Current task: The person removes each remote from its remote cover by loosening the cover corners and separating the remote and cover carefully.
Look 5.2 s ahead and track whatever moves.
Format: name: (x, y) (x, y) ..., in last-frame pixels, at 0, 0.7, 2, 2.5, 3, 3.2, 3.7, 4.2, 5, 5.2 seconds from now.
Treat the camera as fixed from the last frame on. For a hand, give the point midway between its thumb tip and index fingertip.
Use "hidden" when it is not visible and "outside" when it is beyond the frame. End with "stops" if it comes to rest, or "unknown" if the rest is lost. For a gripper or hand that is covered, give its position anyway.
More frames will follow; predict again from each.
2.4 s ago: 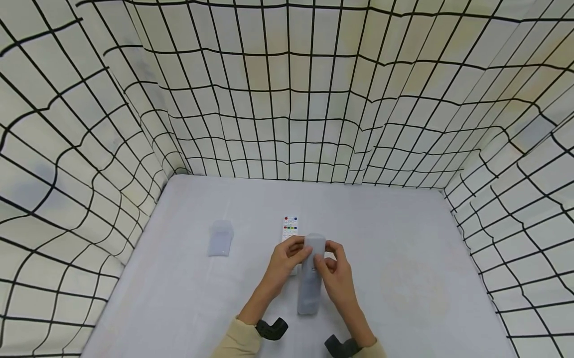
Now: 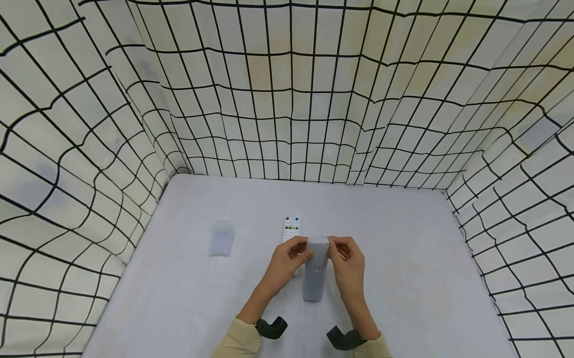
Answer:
white remote control: (316, 268) (315, 264) (317, 266) (317, 265) (316, 267) (317, 269) (320, 266) (330, 255) (337, 239) (338, 239)
translucent silicone remote cover: (315, 271) (315, 271) (314, 278) (314, 280) (313, 283) (314, 284) (316, 283) (326, 268) (332, 254) (334, 254)
left hand: (303, 246) (297, 242) (297, 255) (296, 260) (294, 265) (295, 268) (295, 268) (307, 252) (314, 242) (314, 244)
right hand: (318, 242) (318, 243) (315, 258) (313, 262) (313, 263) (315, 264) (316, 268) (327, 255) (333, 242) (334, 245)

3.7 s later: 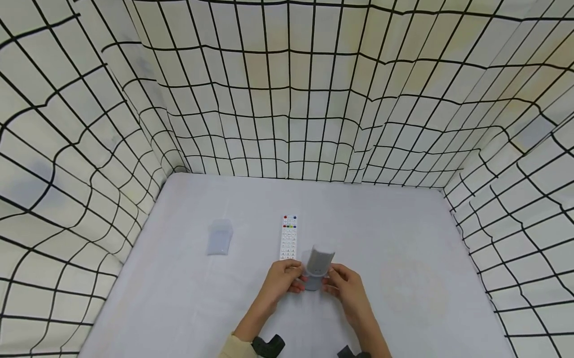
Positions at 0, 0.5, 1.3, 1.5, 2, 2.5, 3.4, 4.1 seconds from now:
white remote control: (318, 265) (328, 253) (335, 238) stops
translucent silicone remote cover: (314, 281) (324, 267) (330, 253) stops
left hand: (293, 266) (305, 251) (311, 241) (312, 242) (310, 246) stops
right hand: (314, 267) (324, 253) (331, 241) (332, 244) (330, 249) (328, 254) stops

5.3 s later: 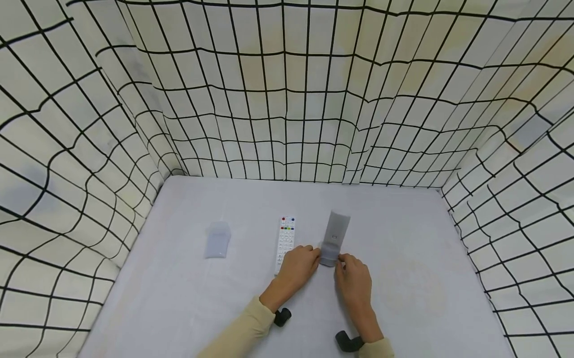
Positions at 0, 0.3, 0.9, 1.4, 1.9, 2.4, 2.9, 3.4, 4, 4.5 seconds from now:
white remote control: (335, 237) (336, 238) (335, 238) (336, 236) (336, 237) (338, 242) (340, 242) (337, 240) (318, 227) (305, 222)
translucent silicone remote cover: (329, 257) (330, 257) (329, 257) (330, 256) (329, 257) (329, 257) (328, 258) (328, 256) (325, 247) (323, 241)
left hand: (307, 257) (307, 258) (306, 258) (305, 259) (304, 259) (307, 257) (329, 235) (330, 227) (299, 208) (280, 208)

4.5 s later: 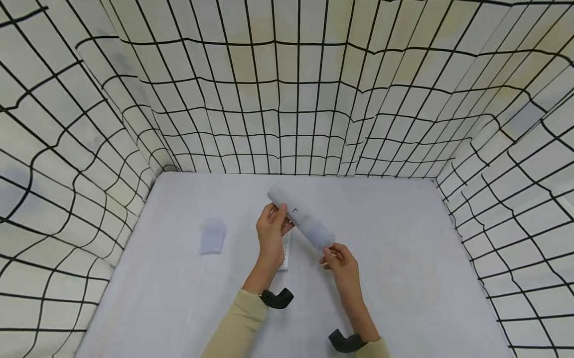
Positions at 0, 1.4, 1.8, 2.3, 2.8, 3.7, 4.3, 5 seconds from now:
white remote control: (300, 217) (284, 228) (285, 228) (285, 230) (281, 233) (280, 233) (280, 233) (272, 230)
translucent silicone remote cover: (318, 235) (307, 247) (307, 247) (307, 251) (305, 252) (303, 253) (304, 253) (298, 248)
left hand: (274, 203) (265, 210) (267, 210) (270, 209) (264, 211) (262, 212) (262, 211) (252, 210)
right hand: (314, 248) (310, 250) (307, 252) (308, 255) (305, 256) (309, 259) (312, 260) (301, 257)

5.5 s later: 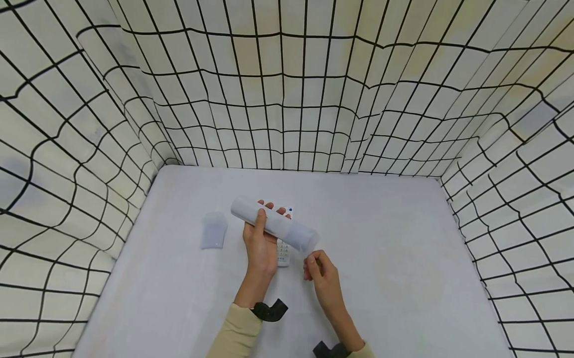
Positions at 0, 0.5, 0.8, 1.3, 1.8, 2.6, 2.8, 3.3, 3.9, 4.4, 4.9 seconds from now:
white remote control: (274, 225) (277, 226) (276, 227) (277, 226) (278, 229) (280, 235) stops
translucent silicone remote cover: (302, 240) (305, 241) (304, 242) (305, 244) (305, 247) (304, 257) stops
right hand: (295, 258) (295, 256) (294, 258) (299, 261) (299, 265) (303, 256) (301, 257) (304, 259) (306, 261) (305, 259) (300, 253)

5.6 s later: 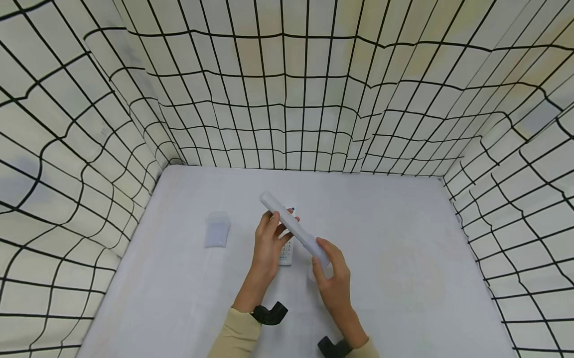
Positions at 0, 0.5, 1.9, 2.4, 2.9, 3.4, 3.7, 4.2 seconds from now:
white remote control: (295, 229) (293, 232) (279, 230) (277, 230) (273, 228) (278, 231) stops
left hand: (270, 208) (276, 210) (255, 207) (254, 207) stops

